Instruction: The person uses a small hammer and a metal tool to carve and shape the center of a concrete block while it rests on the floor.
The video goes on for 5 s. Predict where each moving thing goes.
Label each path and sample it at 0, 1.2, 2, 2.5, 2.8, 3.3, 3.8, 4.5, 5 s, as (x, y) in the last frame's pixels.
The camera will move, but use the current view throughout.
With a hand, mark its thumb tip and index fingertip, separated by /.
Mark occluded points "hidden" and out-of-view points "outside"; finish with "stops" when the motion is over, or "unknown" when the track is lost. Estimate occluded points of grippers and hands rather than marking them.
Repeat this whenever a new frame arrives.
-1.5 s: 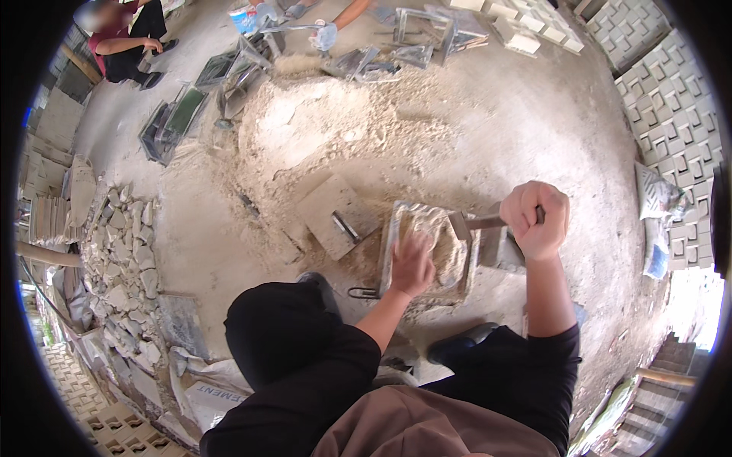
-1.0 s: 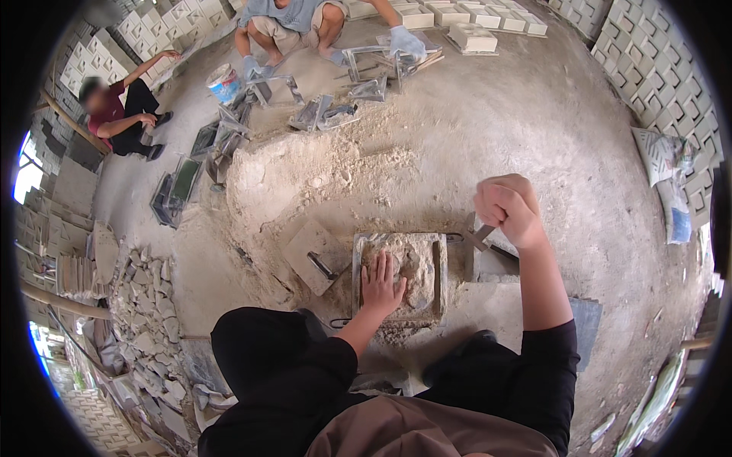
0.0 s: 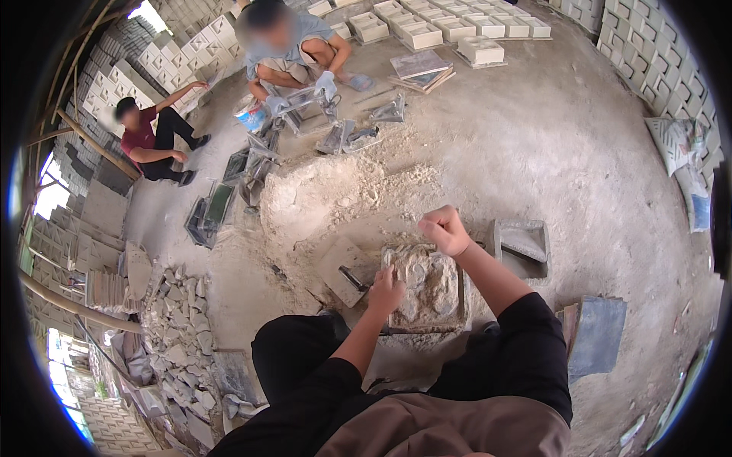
small hammer with dark handle: hidden (496, 240) (464, 238) (459, 241) (448, 237) (438, 234) (434, 242) (442, 242) (451, 242)
left hand: (400, 281)/(391, 265) (452, 283)/(435, 261) (404, 265)/(394, 248) (405, 267)/(394, 248) (395, 270)/(393, 253) stops
right hand: (421, 224)/(438, 235) (537, 210)/(538, 241) (463, 223)/(464, 237) (455, 237)/(462, 247) (445, 232)/(452, 244) (439, 224)/(446, 239) (443, 244)/(452, 251) (452, 245)/(459, 252) (464, 242)/(468, 248)

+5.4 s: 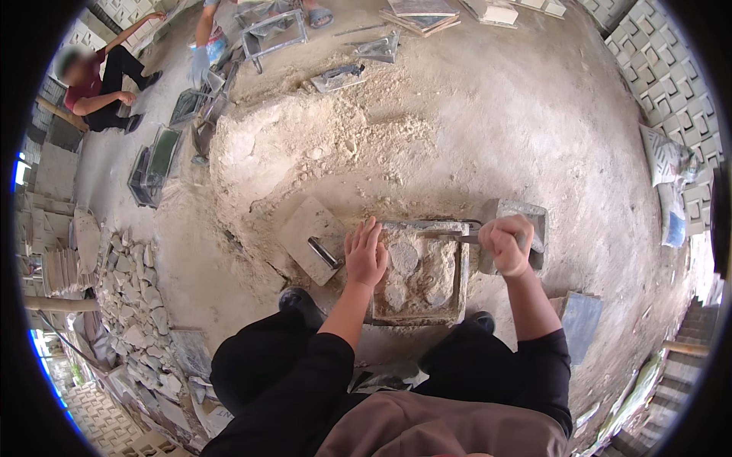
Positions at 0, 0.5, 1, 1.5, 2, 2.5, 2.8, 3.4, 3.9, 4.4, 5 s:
small hammer with dark handle: (478, 239) (454, 241) (435, 233) (409, 232) (389, 240) (392, 247) (400, 247) (400, 237) (451, 260) (513, 269) (536, 282)
left hand: (380, 243)/(380, 224) (380, 244)/(379, 225) (381, 243)/(380, 224) (379, 242)/(373, 220) (381, 241)/(375, 219) (381, 242)/(374, 219) (381, 238)/(374, 216) (383, 239)/(374, 216) (413, 242)/(401, 215) (430, 242)/(433, 219) (428, 278)/(428, 253)
right hand: (493, 235)/(491, 242) (468, 236)/(472, 244) (452, 224)/(457, 236) (429, 218)/(435, 232) (417, 227)/(422, 241) (415, 237)/(422, 248) (427, 247)/(436, 257) (420, 238)/(427, 249) (518, 265)/(517, 279) (571, 294)/(566, 307) (570, 295)/(566, 305)

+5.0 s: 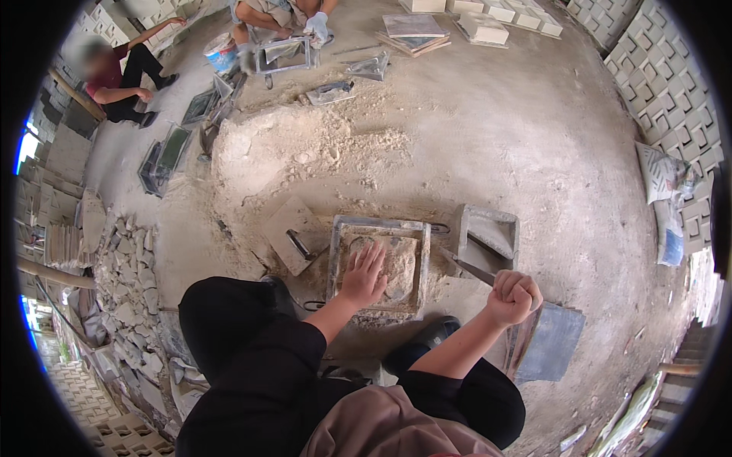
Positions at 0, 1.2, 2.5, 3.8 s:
small hammer with dark handle: (478, 273) (378, 226) (339, 222) (405, 219)
left hand: (386, 276)/(386, 251) (351, 252)/(341, 230) stops
right hand: (515, 288)/(513, 299) (394, 218)/(397, 228) (348, 212)/(355, 224) (437, 215)/(442, 223)

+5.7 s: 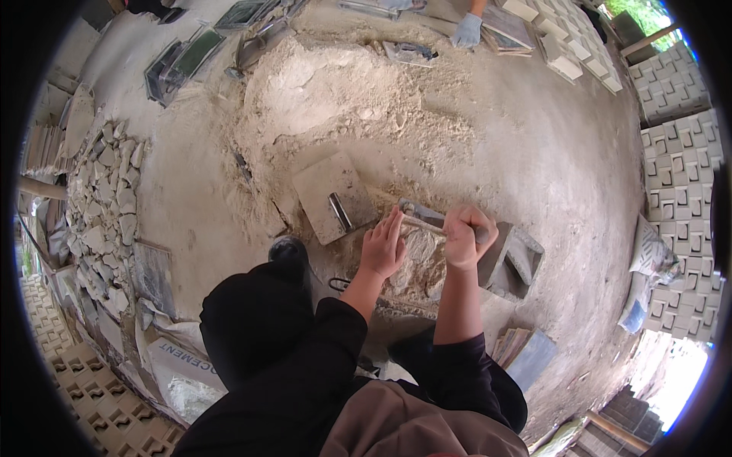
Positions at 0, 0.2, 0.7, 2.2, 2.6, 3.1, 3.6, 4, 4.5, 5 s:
small hammer with dark handle: (441, 225) (452, 228) (438, 228) (446, 240) (440, 227) (439, 230) (446, 228) (462, 237) (452, 236) (442, 232)
right hand: (462, 215)/(466, 225) (475, 224)/(478, 236) (451, 237)/(458, 247) (481, 263)/(482, 270) (456, 241)/(462, 248) (454, 239)/(465, 244) (475, 233)/(479, 245) (488, 239)/(493, 251) (472, 230)/(475, 242) (460, 230)/(465, 242)

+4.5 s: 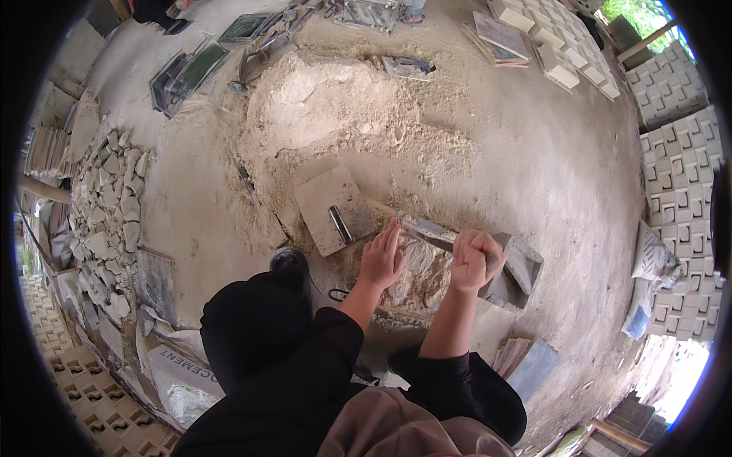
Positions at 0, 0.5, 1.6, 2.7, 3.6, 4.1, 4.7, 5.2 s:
small hammer with dark handle: (448, 246) (438, 241) (454, 243) (464, 259) (475, 278) (490, 259) (498, 278) (482, 306)
right hand: (468, 239)/(471, 252) (456, 240)/(461, 252) (481, 243)/(484, 255) (500, 245)/(497, 261) (540, 279)/(524, 296) (543, 249)/(530, 268) (547, 267)/(539, 287) (533, 313)/(520, 329)

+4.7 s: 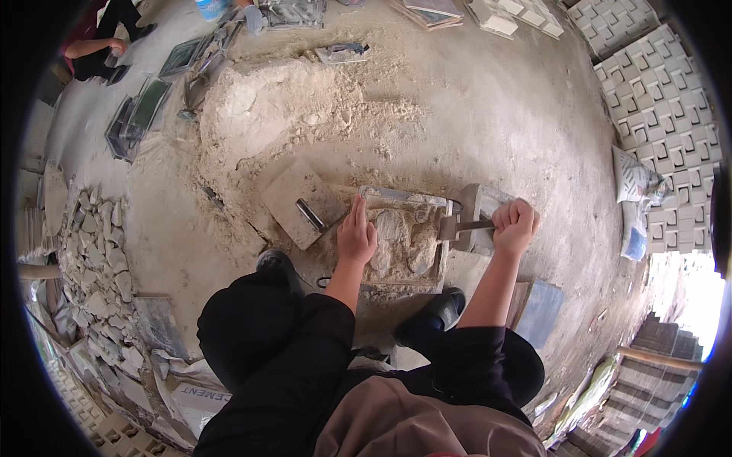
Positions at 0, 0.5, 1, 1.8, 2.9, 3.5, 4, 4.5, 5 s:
small hammer with dark handle: (471, 225) (463, 256) (453, 247) (453, 246) (432, 229) (411, 274) (410, 289) (418, 302) (404, 300)
left hand: (368, 222)/(362, 199) (369, 221)/(363, 198) (369, 221)/(363, 198) (368, 220)/(363, 197) (370, 221)/(364, 197) (372, 220)/(364, 196) (391, 266)/(392, 241) (379, 282)/(375, 256) (344, 257)/(346, 256)
right hand: (516, 202)/(515, 223) (516, 250)/(507, 268) (495, 231)/(484, 250) (497, 233)/(488, 255) (450, 222)/(454, 243) (424, 298)/(432, 294) (420, 297)/(416, 299) (440, 306)/(436, 316) (441, 316)/(436, 324)

